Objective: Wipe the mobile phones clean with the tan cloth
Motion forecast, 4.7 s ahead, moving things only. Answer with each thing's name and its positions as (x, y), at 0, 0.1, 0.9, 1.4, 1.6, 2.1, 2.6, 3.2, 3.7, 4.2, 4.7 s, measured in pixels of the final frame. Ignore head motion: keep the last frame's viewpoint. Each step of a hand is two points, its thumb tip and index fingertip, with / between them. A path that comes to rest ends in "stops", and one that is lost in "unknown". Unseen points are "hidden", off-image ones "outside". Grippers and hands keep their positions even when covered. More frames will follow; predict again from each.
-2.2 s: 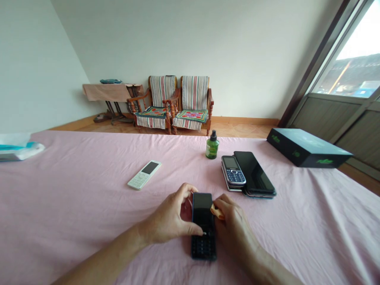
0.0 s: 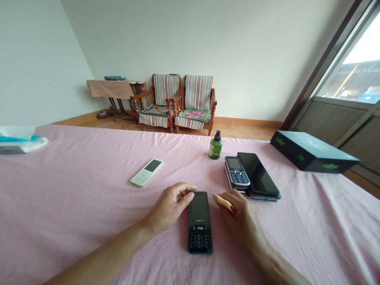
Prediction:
tan cloth: (223, 203) (223, 203) (217, 215) (229, 200) (228, 200) (227, 201) (225, 203) (214, 211) (206, 200) (202, 202) (199, 201)
left hand: (197, 194)/(200, 193) (200, 204)/(200, 188) (199, 256)/(206, 201) (199, 263)/(211, 209) (196, 262)/(210, 211) (197, 263)/(210, 211) (201, 259)/(208, 215) (203, 253)/(202, 181) (203, 254)/(200, 177) (203, 254)/(200, 181) (202, 253)/(200, 199)
right hand: (218, 201)/(215, 211) (219, 201)/(214, 209) (221, 217)/(212, 221) (225, 202)/(221, 206) (225, 202)/(220, 206) (224, 202)/(219, 207) (224, 205)/(217, 208) (215, 209)/(205, 213) (211, 200)/(203, 206) (209, 199)/(200, 205) (207, 198)/(198, 203)

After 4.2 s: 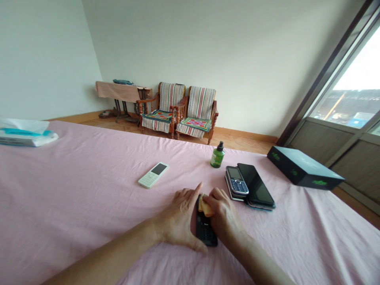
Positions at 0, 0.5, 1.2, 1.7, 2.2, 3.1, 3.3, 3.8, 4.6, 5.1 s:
black keypad phone: (206, 220) (205, 220) (208, 210) stops
tan cloth: (205, 207) (202, 205) (211, 209) (208, 199) (210, 205) (212, 218) (220, 216) (212, 220) (214, 225) (219, 225)
left hand: (205, 254)/(205, 187) (204, 252)/(203, 203) (207, 236)/(207, 230) (207, 228)/(200, 237) (207, 229)/(206, 234) (209, 229)/(211, 232) (207, 229)/(205, 234) (208, 228)/(213, 231) (207, 229)/(208, 233) (207, 229)/(207, 234)

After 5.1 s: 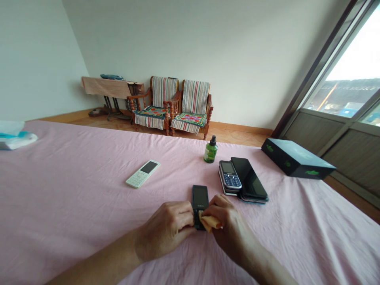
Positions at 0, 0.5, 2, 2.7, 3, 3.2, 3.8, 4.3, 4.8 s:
tan cloth: (210, 222) (212, 222) (205, 227) (204, 229) (215, 223) (207, 227) (215, 230) (202, 227) (216, 225)
left hand: (198, 228)/(197, 233) (198, 228)/(198, 233) (193, 229)/(201, 207) (195, 229)/(202, 213) (195, 230)/(203, 212) (195, 230)/(203, 214) (195, 232)/(202, 213) (194, 227)/(201, 218) (195, 231)/(202, 213)
right hand: (210, 220)/(201, 228) (211, 219)/(203, 228) (204, 219)/(197, 227) (206, 221)/(196, 229) (215, 221)/(205, 230) (209, 221)/(200, 231) (213, 223)/(204, 230) (202, 223)/(192, 229) (214, 223)/(206, 234)

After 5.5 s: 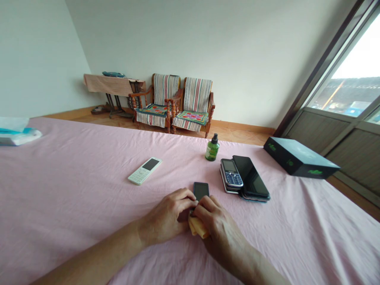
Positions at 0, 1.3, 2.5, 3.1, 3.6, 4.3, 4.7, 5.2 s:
tan cloth: (197, 226) (214, 225) (204, 225) (226, 215) (221, 226) (216, 218) (221, 227) (210, 233)
left hand: (194, 221)/(203, 217) (196, 227)/(204, 210) (197, 225)/(202, 214) (196, 229)/(202, 209) (196, 228)/(203, 209) stops
right hand: (199, 223)/(188, 225) (215, 224)/(202, 230) (204, 221)/(197, 232) (225, 215)/(218, 224) (223, 226)/(212, 234) (218, 217)/(206, 221) (221, 226)/(210, 234) (206, 224)/(203, 239)

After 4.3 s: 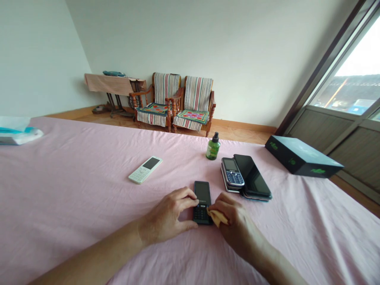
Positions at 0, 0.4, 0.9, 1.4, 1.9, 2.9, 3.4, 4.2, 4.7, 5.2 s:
tan cloth: (217, 217) (222, 227) (211, 233) (213, 231) (213, 231) (216, 224) (218, 223) (211, 222) (208, 222) (211, 232)
right hand: (219, 217)/(207, 220) (222, 225)/(210, 234) (207, 223)/(203, 238) (210, 224)/(203, 237) (210, 225)/(203, 236) (212, 222)/(205, 231) (215, 221)/(206, 229) (212, 217)/(201, 225) (206, 216)/(197, 224) (209, 223)/(200, 235)

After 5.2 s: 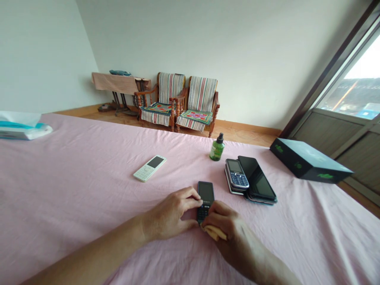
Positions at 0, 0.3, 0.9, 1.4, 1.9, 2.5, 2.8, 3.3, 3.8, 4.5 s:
tan cloth: (214, 232) (223, 216) (222, 226) (217, 219) (211, 218) (217, 231) (214, 222) (211, 224) (208, 222) (223, 227)
left hand: (198, 224)/(209, 210) (198, 227)/(209, 209) (198, 226)/(209, 210) (199, 226)/(208, 209) (196, 224)/(209, 213) (198, 225)/(208, 205) (198, 225)/(208, 209) (198, 224)/(208, 210) (196, 222)/(208, 200) (196, 224)/(206, 197)
right hand: (212, 223)/(204, 234) (222, 214)/(211, 216) (223, 226)/(213, 234) (216, 218)/(208, 224) (210, 215)/(202, 224) (215, 225)/(208, 236) (215, 216)/(207, 226) (213, 219)/(206, 230) (211, 217)/(204, 229) (220, 224)/(210, 233)

